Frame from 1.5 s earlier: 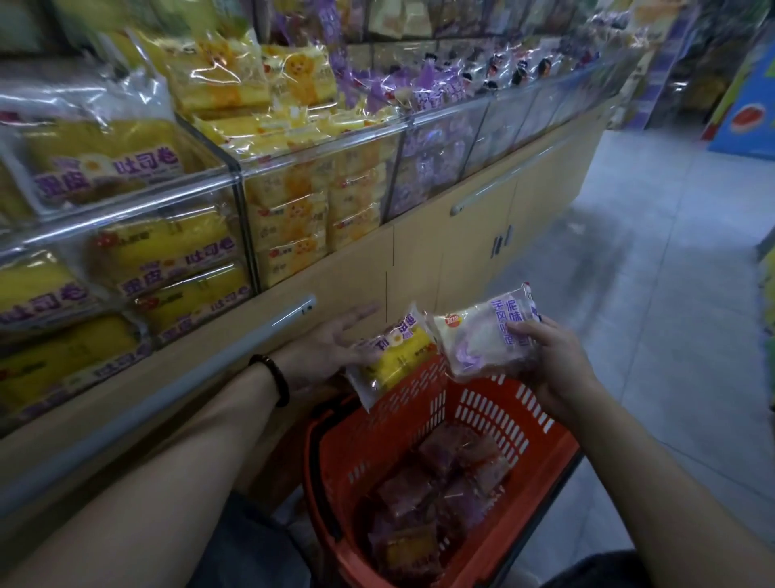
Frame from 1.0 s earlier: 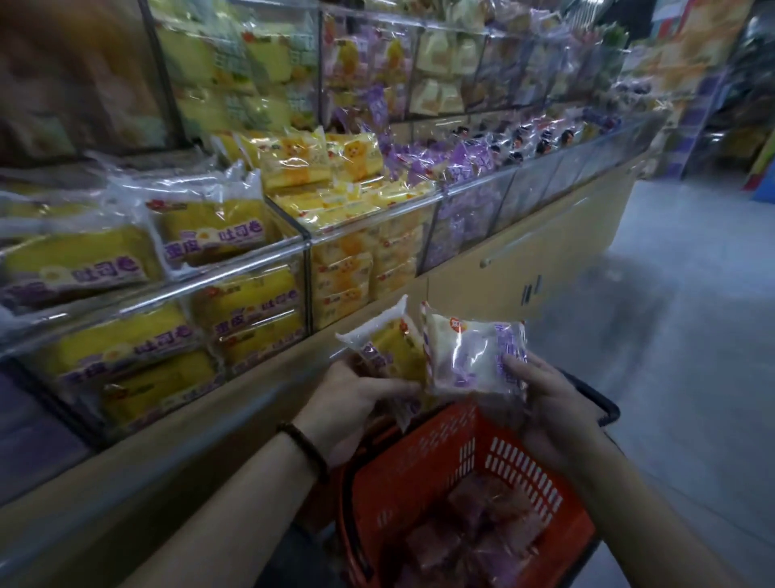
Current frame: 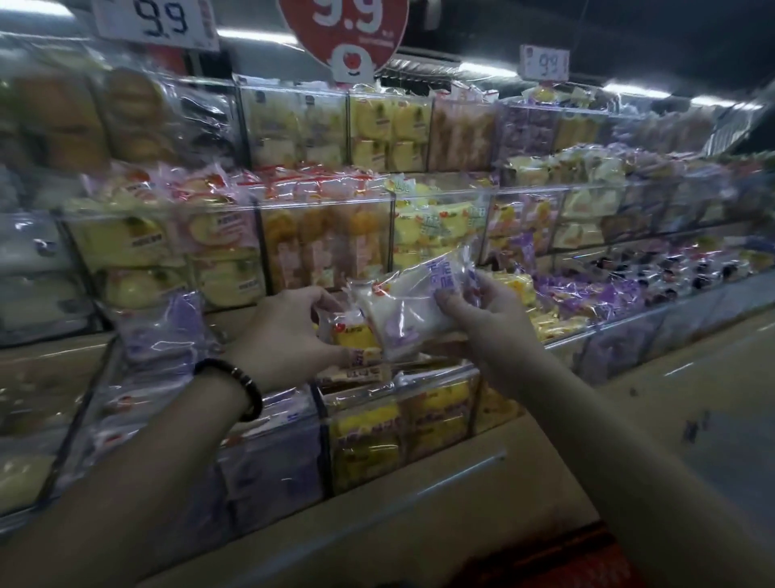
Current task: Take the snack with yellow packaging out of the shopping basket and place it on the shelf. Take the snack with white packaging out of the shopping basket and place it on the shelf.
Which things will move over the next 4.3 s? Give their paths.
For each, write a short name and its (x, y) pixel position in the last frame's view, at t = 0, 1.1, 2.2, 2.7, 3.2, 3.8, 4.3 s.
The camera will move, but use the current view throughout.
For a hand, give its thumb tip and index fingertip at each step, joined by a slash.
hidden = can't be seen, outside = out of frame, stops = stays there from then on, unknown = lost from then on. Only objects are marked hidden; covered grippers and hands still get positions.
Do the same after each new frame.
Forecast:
yellow toast snack pack: (351, 336) (338, 358) stops
white and purple snack pack: (415, 303) (243, 264) (229, 308) (243, 321) hidden hidden hidden
left hand: (360, 355)/(344, 312) (216, 271)/(194, 258) (223, 306)/(212, 315) (506, 382)/(494, 393) (608, 565)/(591, 573) outside outside
right hand: (440, 294)/(438, 284) (272, 272)/(287, 259) (292, 264)/(289, 270) (482, 344)/(483, 355) (640, 563)/(647, 580) outside outside

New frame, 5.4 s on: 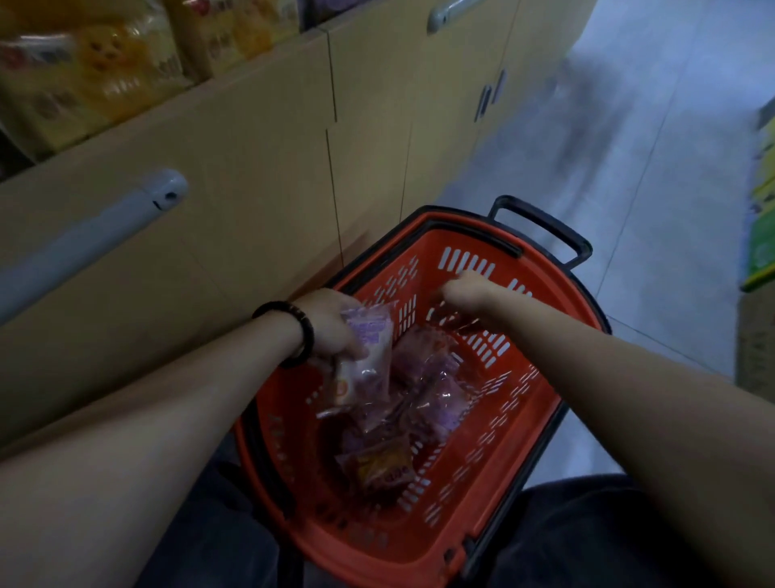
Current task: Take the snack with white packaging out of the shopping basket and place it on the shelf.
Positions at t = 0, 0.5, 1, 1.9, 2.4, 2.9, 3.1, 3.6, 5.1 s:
white and purple snack pack: (361, 361) (339, 375) (331, 387) (342, 329) (345, 310) (354, 377) (332, 379) hidden hidden
white and purple snack pack: (421, 354) (418, 349) (415, 344) (446, 270) (454, 361) (421, 350) (398, 341) (140, 404) hidden
left hand: (365, 353)/(364, 336) (351, 372)/(338, 353) (352, 375)/(338, 363) (346, 301)/(356, 301) (355, 226)/(367, 267) (392, 371)/(398, 301) (381, 361)/(381, 289) unknown

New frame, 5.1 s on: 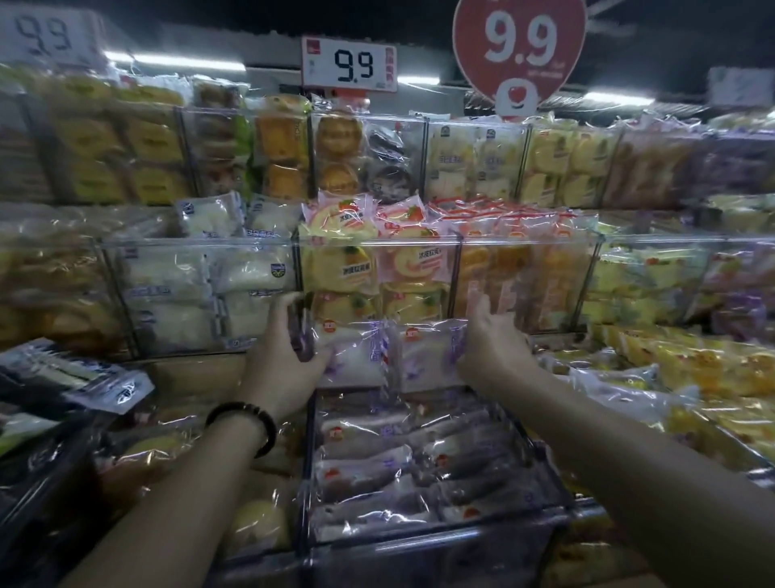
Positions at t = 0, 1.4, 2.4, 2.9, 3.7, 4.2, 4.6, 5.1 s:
white and purple snack pack: (351, 355) (374, 371) stops
white and purple snack pack: (430, 355) (459, 368) stops
left hand: (337, 349)/(307, 302) (732, 450)/(718, 449) outside outside outside outside outside outside
right hand: (464, 358)/(477, 298) (718, 414)/(721, 431) outside outside outside outside outside outside

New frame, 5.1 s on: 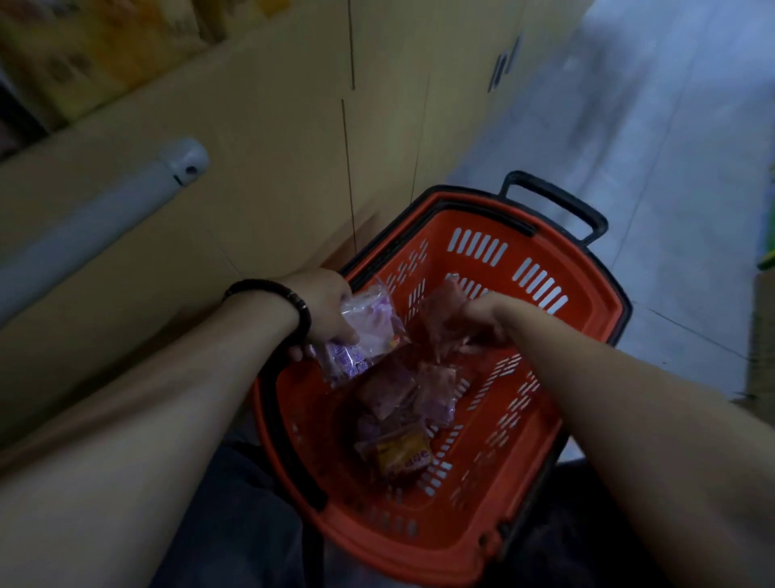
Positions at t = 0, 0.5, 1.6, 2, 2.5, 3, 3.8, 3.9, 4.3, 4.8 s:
white and purple snack pack: (361, 333) (339, 325) (397, 171) (282, 176) hidden hidden hidden hidden hidden hidden
white and purple snack pack: (451, 318) (475, 299) (565, 152) (610, 166) hidden hidden hidden hidden hidden hidden
left hand: (353, 337)/(343, 321) (337, 333)/(321, 320) (370, 141)/(378, 154) (269, 247)/(301, 197) unknown
right hand: (448, 328)/(447, 337) (488, 324)/(500, 308) (575, 136)/(568, 151) (638, 147)/(578, 136) unknown

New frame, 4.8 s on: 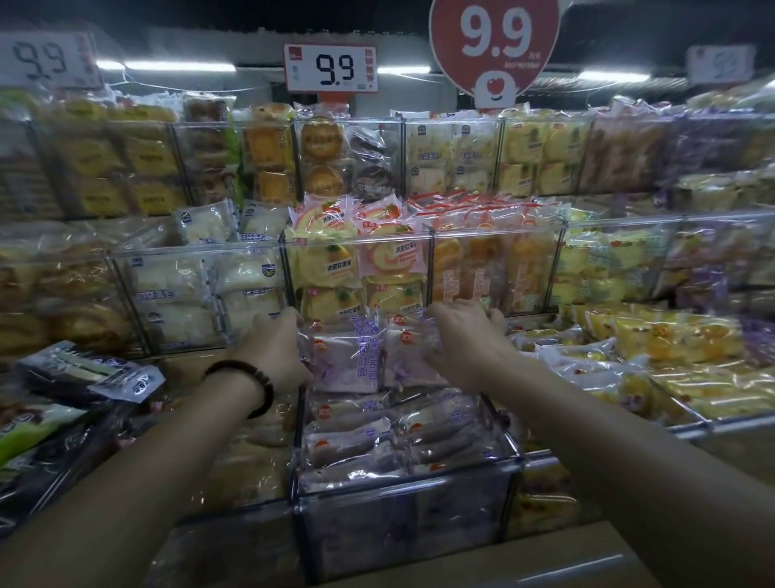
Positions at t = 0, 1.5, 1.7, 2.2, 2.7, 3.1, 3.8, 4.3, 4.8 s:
left hand: (323, 380)/(303, 331) outside outside outside outside outside outside outside outside
right hand: (425, 349)/(426, 319) outside outside outside outside outside outside unknown

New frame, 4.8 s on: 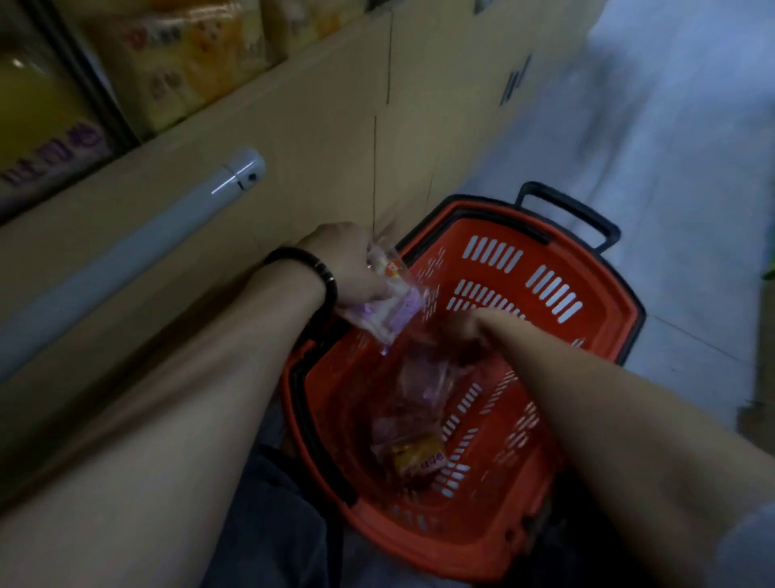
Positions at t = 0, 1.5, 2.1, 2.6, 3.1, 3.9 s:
white and purple snack pack: (385, 297) (348, 212) hidden hidden hidden hidden
white and purple snack pack: (426, 373) (447, 245) hidden hidden hidden hidden
left hand: (388, 288)/(371, 276) (427, 322)/(395, 192) unknown
right hand: (438, 359)/(436, 363) (560, 279)/(515, 225) unknown

